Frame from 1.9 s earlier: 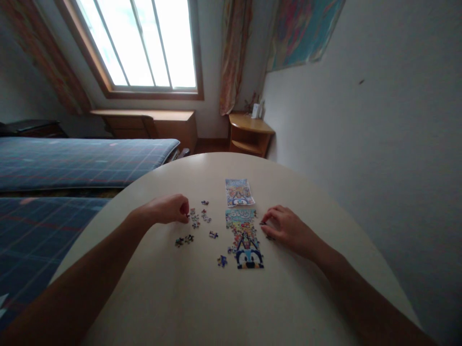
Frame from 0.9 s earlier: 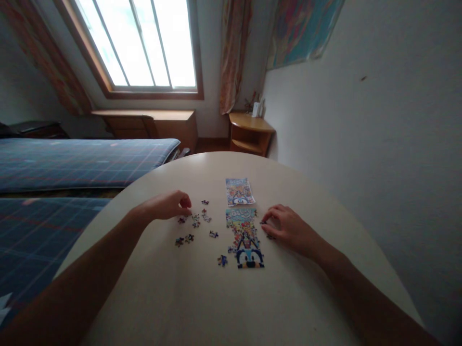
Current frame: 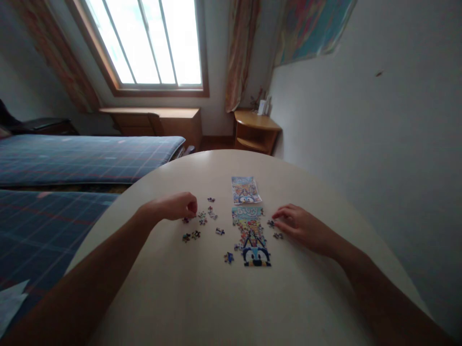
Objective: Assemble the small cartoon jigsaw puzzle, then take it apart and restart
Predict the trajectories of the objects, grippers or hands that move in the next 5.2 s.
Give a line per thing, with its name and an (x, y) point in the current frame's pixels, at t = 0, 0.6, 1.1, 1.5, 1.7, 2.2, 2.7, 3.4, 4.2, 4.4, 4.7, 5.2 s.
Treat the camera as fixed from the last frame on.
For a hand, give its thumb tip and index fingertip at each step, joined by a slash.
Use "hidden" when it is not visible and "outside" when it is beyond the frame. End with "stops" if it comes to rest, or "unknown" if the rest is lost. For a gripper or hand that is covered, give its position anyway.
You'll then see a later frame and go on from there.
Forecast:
pale multicolored puzzle piece: (197, 214) (224, 207) (238, 217) (243, 225) (245, 224) (247, 226) (264, 215) (262, 218) (263, 223) (264, 224) (263, 225) (265, 228)
left hand: (192, 216)/(192, 216) (226, 205)/(226, 204) (238, 217)/(237, 218) (243, 223)/(243, 224) (243, 224)/(244, 224) (239, 228)/(244, 224) (202, 195)/(204, 192) (245, 275)/(262, 252) (242, 276)/(262, 251) stops
right hand: (275, 222)/(272, 221) (283, 216)/(275, 218) (266, 216)/(262, 216) (246, 233)/(247, 225) (248, 230)/(248, 225) (254, 227)/(252, 224) (268, 218)/(262, 215) (266, 218)/(260, 215) (265, 225)/(261, 221) (268, 226)/(265, 225) (268, 227)/(265, 226) (270, 230)/(268, 229)

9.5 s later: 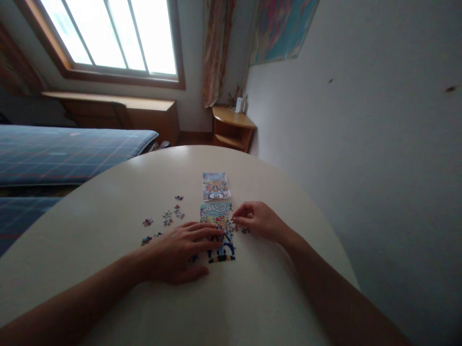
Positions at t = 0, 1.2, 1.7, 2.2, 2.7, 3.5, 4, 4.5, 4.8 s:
speckled colorful puzzle piece: (245, 231) (245, 231) (246, 231) (246, 231) (239, 222) (233, 215) stops
right hand: (233, 220)/(233, 220) (233, 220)/(233, 220) (232, 221)/(231, 221) (249, 233)/(248, 227) (243, 224)/(243, 223) (234, 215)/(231, 215) stops

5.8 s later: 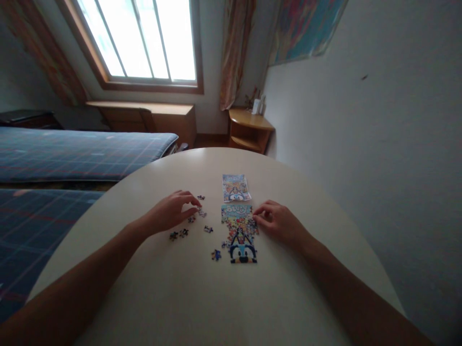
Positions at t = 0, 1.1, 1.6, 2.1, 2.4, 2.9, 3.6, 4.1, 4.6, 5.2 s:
pinkish puzzle piece: (200, 209) (199, 207) (194, 201) (188, 202) stops
light blue-green puzzle piece: (191, 213) (191, 213) (191, 213) (191, 213) (191, 213) (191, 213) (190, 213) (217, 213) (233, 224) (251, 210)
left hand: (196, 209)/(199, 208) (199, 207)/(199, 206) (193, 201)/(193, 200) (184, 201)/(183, 203) (184, 209)/(184, 210) (178, 216)/(176, 214) (189, 213)/(187, 211) (216, 214)/(217, 210) (230, 227)/(230, 228) (236, 262)/(249, 242)
right hand: (254, 217)/(254, 219) (254, 218)/(252, 219) (254, 218)/(252, 219) (253, 218)/(253, 220) (253, 217)/(253, 220) (253, 217)/(252, 220) (253, 218)/(252, 220) (243, 222)/(242, 219) (237, 227)/(234, 223) (255, 215)/(247, 211)

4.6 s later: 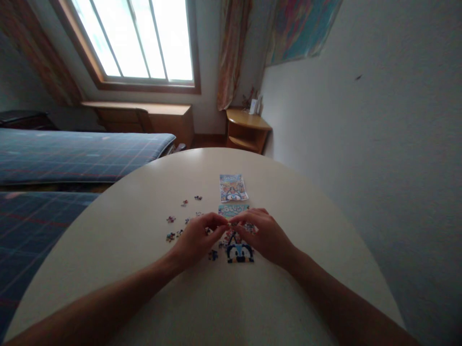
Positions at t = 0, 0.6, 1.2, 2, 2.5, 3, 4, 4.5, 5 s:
light blue-green puzzle piece: (230, 224) (247, 210) (247, 212) (247, 213) hidden hidden (247, 211) stops
deep blue puzzle piece: (213, 255) hidden hidden hidden (213, 254) (206, 232) stops
left hand: (227, 227)/(227, 228) (233, 262)/(246, 242) (233, 262)/(246, 242) (226, 244)/(234, 234) (213, 261)/(217, 249) (205, 231)/(204, 230) (192, 203)/(197, 201) (194, 206)/(200, 202) (179, 183)/(184, 190)
right hand: (234, 226)/(231, 223) (252, 214)/(244, 211) (250, 215)/(244, 212) (251, 216)/(246, 215) (243, 229)/(237, 221) (244, 227)/(238, 221) (251, 211)/(246, 207) stops

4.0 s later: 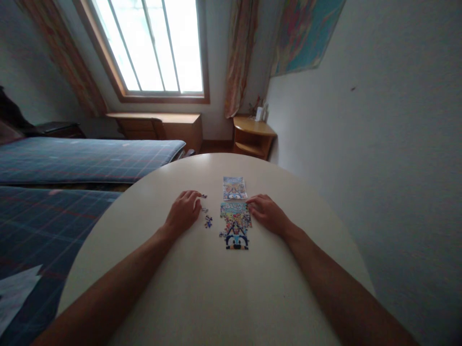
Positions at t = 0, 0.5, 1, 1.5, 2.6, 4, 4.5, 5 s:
dark yellow-flecked puzzle piece: (188, 217) (188, 217) (188, 217) (188, 217) (188, 217) (188, 214) (216, 212) (222, 214)
dark purple and white puzzle piece: (204, 196) (204, 196) (204, 196) (204, 196) (203, 198) (196, 202) stops
left hand: (199, 200)/(203, 198) (201, 202)/(205, 199) (189, 182)/(193, 190) (193, 185)/(198, 187) (203, 197)/(205, 199) (185, 226)/(190, 222) (220, 216)/(221, 216) (223, 220)/(224, 221)
right hand: (250, 208)/(246, 205) (250, 208)/(246, 204) (251, 206)/(247, 204) (251, 207)/(247, 206) (253, 208)/(249, 208) (249, 211)/(246, 210) (239, 219)/(234, 218) (231, 225)/(227, 222)

